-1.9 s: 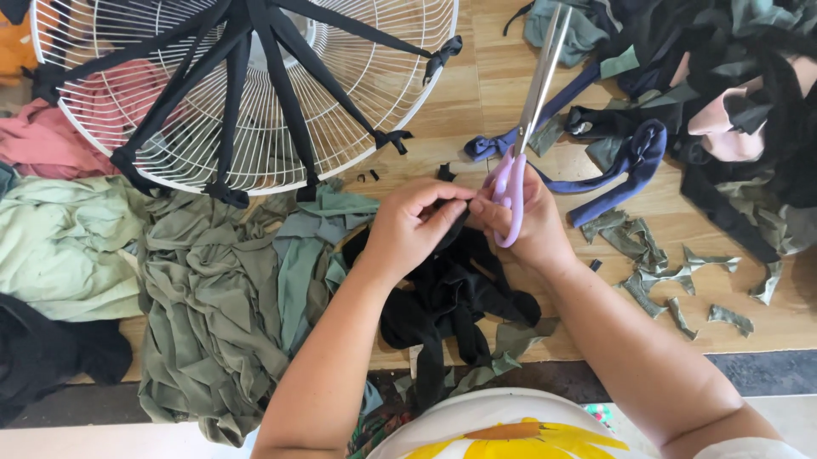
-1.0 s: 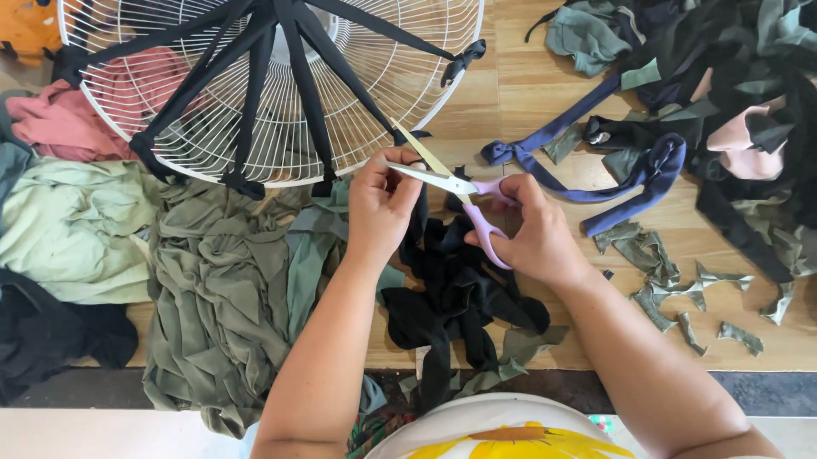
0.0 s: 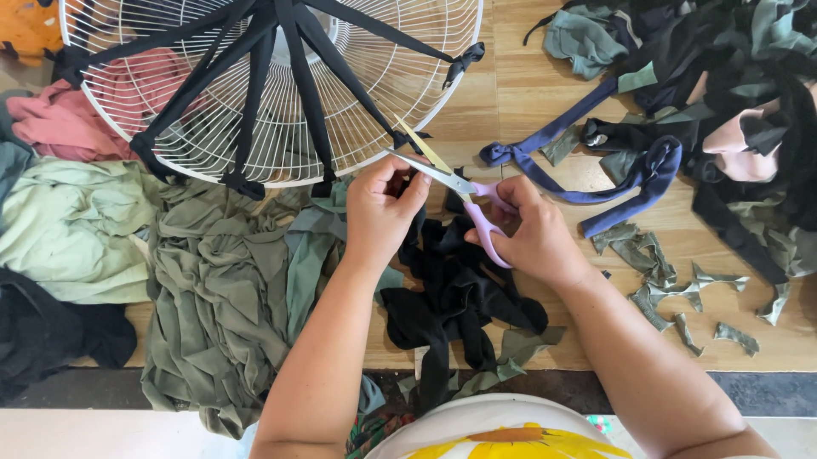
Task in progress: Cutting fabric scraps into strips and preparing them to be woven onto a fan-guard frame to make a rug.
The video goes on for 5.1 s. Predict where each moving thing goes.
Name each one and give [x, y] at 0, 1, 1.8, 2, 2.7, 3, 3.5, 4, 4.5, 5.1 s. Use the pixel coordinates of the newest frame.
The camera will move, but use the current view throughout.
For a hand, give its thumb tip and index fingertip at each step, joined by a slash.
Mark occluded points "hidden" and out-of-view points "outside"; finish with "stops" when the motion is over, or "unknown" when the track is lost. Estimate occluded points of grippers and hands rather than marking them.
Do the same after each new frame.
scissors with lilac handles: [460, 186] [516, 159] [466, 192] [512, 167] [555, 151] [559, 139] [554, 146] [565, 139] [581, 139] [565, 140]
black fabric strip: [416, 214] [469, 206] [418, 213] [470, 216] [469, 198] [464, 196] [467, 207] [470, 223] [463, 214] [468, 213]
left hand: [429, 174]/[425, 172] [458, 207]/[460, 163] [408, 191]/[402, 169] [449, 200]/[449, 172] [466, 204]/[461, 192] [455, 196]/[459, 185] [468, 199]/[469, 196] [483, 218]/[478, 209] [475, 211]/[471, 193] [470, 207]/[472, 201]
right hand: [467, 233]/[496, 193] [493, 204]/[509, 184] [475, 231]/[485, 199] [492, 220]/[503, 189] [500, 198]/[523, 180] [502, 199]/[518, 175] [493, 210]/[512, 188] [500, 202]/[513, 185] [513, 196]/[514, 179] [495, 200]/[509, 176]

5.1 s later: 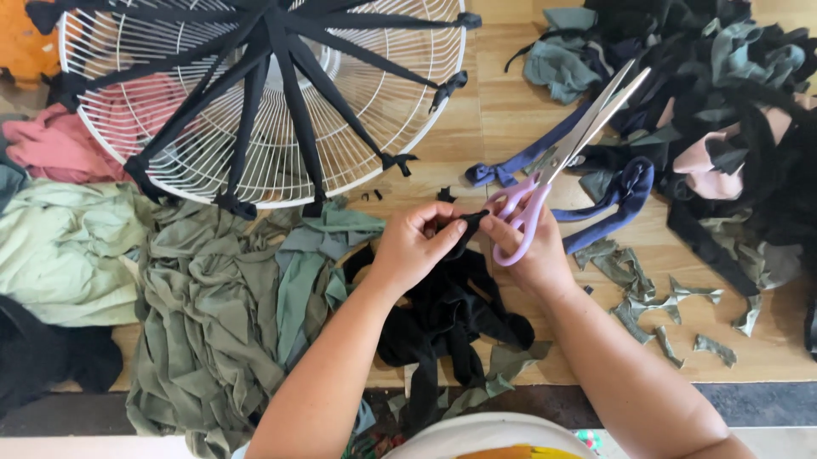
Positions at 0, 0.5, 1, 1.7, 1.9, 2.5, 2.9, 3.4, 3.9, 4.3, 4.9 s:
scissors with lilac handles: [553, 163] [470, 196] [466, 216] [467, 220] [467, 219] [469, 224] [466, 227] [544, 172] [525, 178] [511, 186] [539, 178]
black fabric strip: [462, 232] [409, 228] [406, 234] [400, 225] [399, 226] [393, 231] [395, 235] [455, 225] [468, 230] [467, 239] [470, 241]
left hand: [464, 226]/[466, 220] [410, 193]/[409, 189] [417, 207]/[388, 169] [413, 208]/[355, 135] [410, 202]/[344, 132] [410, 208]/[334, 124] [417, 217]/[344, 126] [460, 214]/[433, 162] [485, 236]/[470, 176] [480, 233]/[472, 182] [475, 231]/[475, 214]
right hand: [488, 220]/[501, 196] [485, 233]/[504, 207] [482, 247]/[500, 223] [484, 241]/[504, 239] [486, 242]/[506, 243] [490, 248]/[512, 246] [483, 257]/[511, 245] [487, 231]/[497, 201] [484, 231]/[499, 211] [477, 235]/[494, 217] [489, 226]/[506, 203]

